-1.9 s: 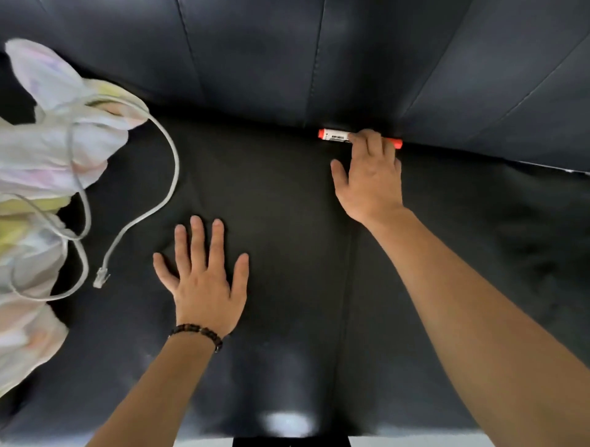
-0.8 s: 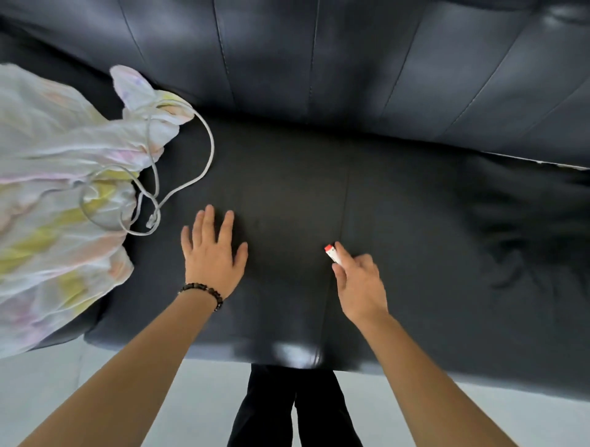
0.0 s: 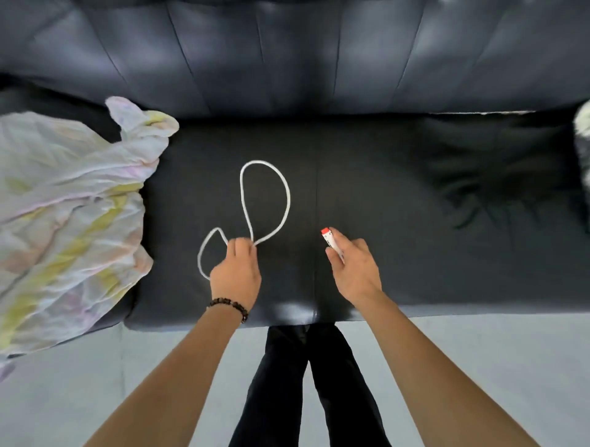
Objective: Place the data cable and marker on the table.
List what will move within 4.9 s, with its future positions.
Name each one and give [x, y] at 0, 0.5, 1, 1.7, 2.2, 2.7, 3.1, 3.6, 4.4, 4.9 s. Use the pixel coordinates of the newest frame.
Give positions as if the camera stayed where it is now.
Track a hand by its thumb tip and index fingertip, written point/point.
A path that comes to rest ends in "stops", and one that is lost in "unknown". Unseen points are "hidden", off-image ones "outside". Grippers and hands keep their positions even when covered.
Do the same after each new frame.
white marker with red cap: [334, 244] hidden hidden hidden hidden hidden hidden hidden outside outside
white data cable: [251, 230] hidden hidden hidden hidden hidden hidden hidden outside outside

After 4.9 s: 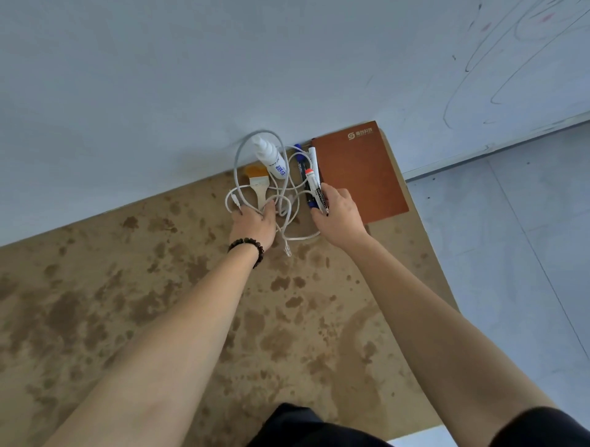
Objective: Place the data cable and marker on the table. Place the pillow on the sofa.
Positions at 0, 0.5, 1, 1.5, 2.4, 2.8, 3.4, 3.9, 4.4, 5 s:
white marker with red cap: [316, 192] [326, 207] [326, 207] [326, 207] hidden hidden hidden hidden hidden hidden
white data cable: [275, 195] [283, 211] [283, 211] [283, 211] hidden hidden hidden hidden hidden hidden
left hand: [271, 197]/[253, 214] [275, 246]/[252, 237] outside/[136, 403] outside unknown
right hand: [317, 207]/[319, 189] [323, 242]/[330, 212] [306, 358]/[307, 314] outside outside outside outside outside outside outside

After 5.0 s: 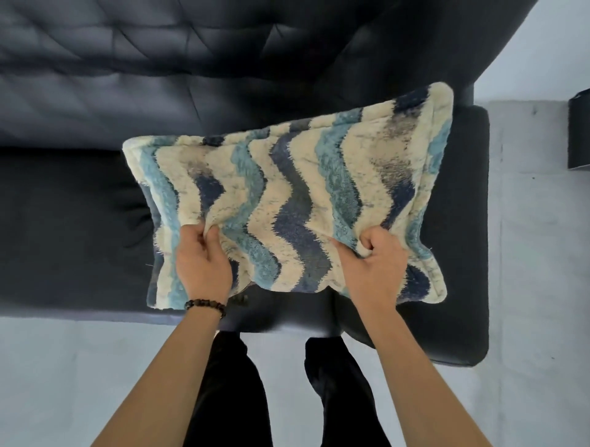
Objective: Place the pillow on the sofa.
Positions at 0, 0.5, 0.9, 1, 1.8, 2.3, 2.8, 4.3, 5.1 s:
blue and cream zigzag pillow: [293, 203] [232, 200] [188, 159] [193, 141] [221, 148] [231, 146] [245, 144] [230, 123] [230, 123]
left hand: [211, 225]/[211, 235] [93, 228]/[93, 239] [25, 189]/[33, 194] [43, 181]/[52, 183] [88, 146]/[85, 151] [85, 159]/[79, 161] [68, 148]/[65, 149] unknown
right hand: [328, 241]/[370, 253] [206, 244]/[238, 270] [167, 218]/[183, 228] [180, 206]/[196, 213] [231, 169]/[240, 169] [223, 175]/[234, 173] [254, 170]/[282, 171] outside unknown

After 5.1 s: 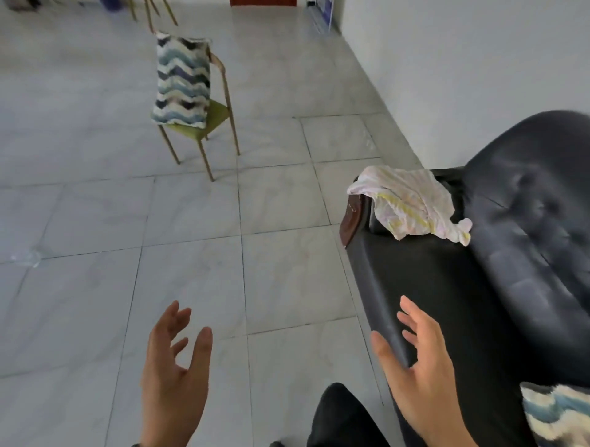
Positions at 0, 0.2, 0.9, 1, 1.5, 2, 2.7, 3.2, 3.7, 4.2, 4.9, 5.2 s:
blue and cream zigzag pillow: [183, 81] [183, 81] [183, 81] [183, 81] [183, 81] [183, 81] [180, 71] outside [192, 17] [201, 93] [315, 172] [400, 201]
left hand: [207, 332]/[181, 301] [189, 262]/[168, 236] [130, 110]/[113, 101] [124, 91]/[109, 82] [131, 37]/[123, 31] [147, 28]/[139, 25] [165, 60]/[162, 64] outside outside [155, 8]/[170, 22] [287, 89]/[287, 89] [376, 105]/[376, 99]
right hand: [373, 340]/[397, 301] [320, 258]/[339, 233] [211, 91]/[217, 80] [200, 73]/[207, 64] [191, 34]/[201, 28] [183, 30]/[192, 28] [187, 64]/[195, 64] outside [167, 13]/[175, 9] [149, 78]/[151, 82] [270, 147]/[279, 151] [362, 167]/[376, 173]

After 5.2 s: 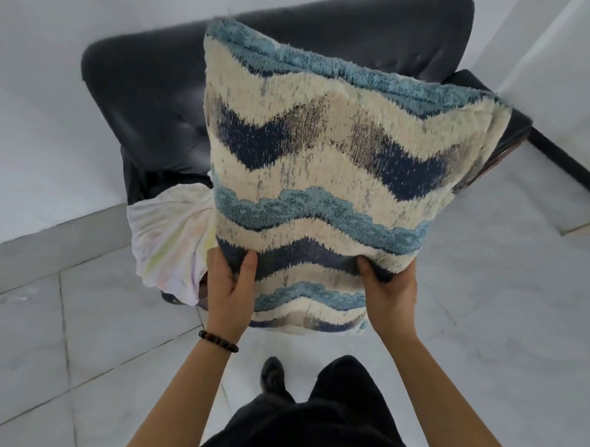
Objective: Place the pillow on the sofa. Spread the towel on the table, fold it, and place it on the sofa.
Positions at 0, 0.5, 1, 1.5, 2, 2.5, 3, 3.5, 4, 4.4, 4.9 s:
blue and cream zigzag pillow: [318, 221] [313, 169] [293, 185] [284, 174] [282, 168] [284, 171] [295, 166] stops
white towel with pastel stripes: [172, 240] [172, 240] [172, 240] [172, 240] [172, 240] [172, 240] [172, 240] [191, 233] [205, 227] [207, 228] [221, 221]
left hand: [253, 251]/[250, 250] [294, 126]/[293, 117] [289, 120]/[288, 116] [288, 128]/[282, 125] [272, 127]/[267, 125] [272, 174]/[243, 175] [234, 195]/[218, 190] [197, 243]/[190, 248] [225, 236]/[209, 230] [226, 236]/[221, 236] [226, 221]/[208, 211]
right hand: [362, 261]/[386, 239] [347, 157]/[354, 149] [316, 166]/[318, 170] [297, 166]/[307, 174] [292, 161]/[295, 169] [297, 165]/[316, 151] [267, 178]/[273, 167] [209, 226]/[200, 215] [259, 219]/[259, 217] [260, 225]/[256, 225] [277, 196]/[267, 187]

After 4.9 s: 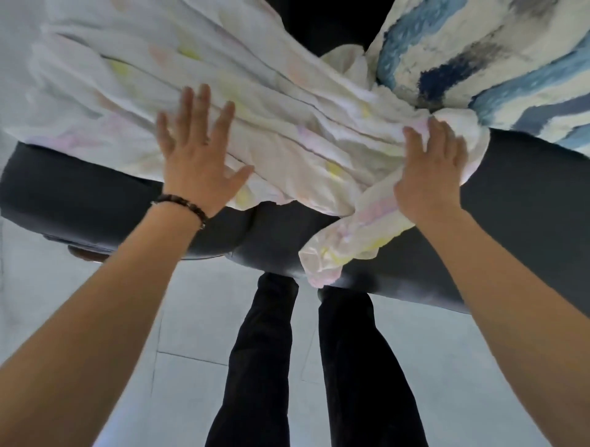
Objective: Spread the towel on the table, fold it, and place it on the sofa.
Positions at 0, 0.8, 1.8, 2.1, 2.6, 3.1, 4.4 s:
white towel with pastel stripes: [258, 124] [282, 152] [564, 383] outside outside outside outside
left hand: [252, 162]/[225, 103] [353, 255]/[315, 264] unknown
right hand: [411, 178]/[412, 132] [428, 344]/[463, 253] unknown

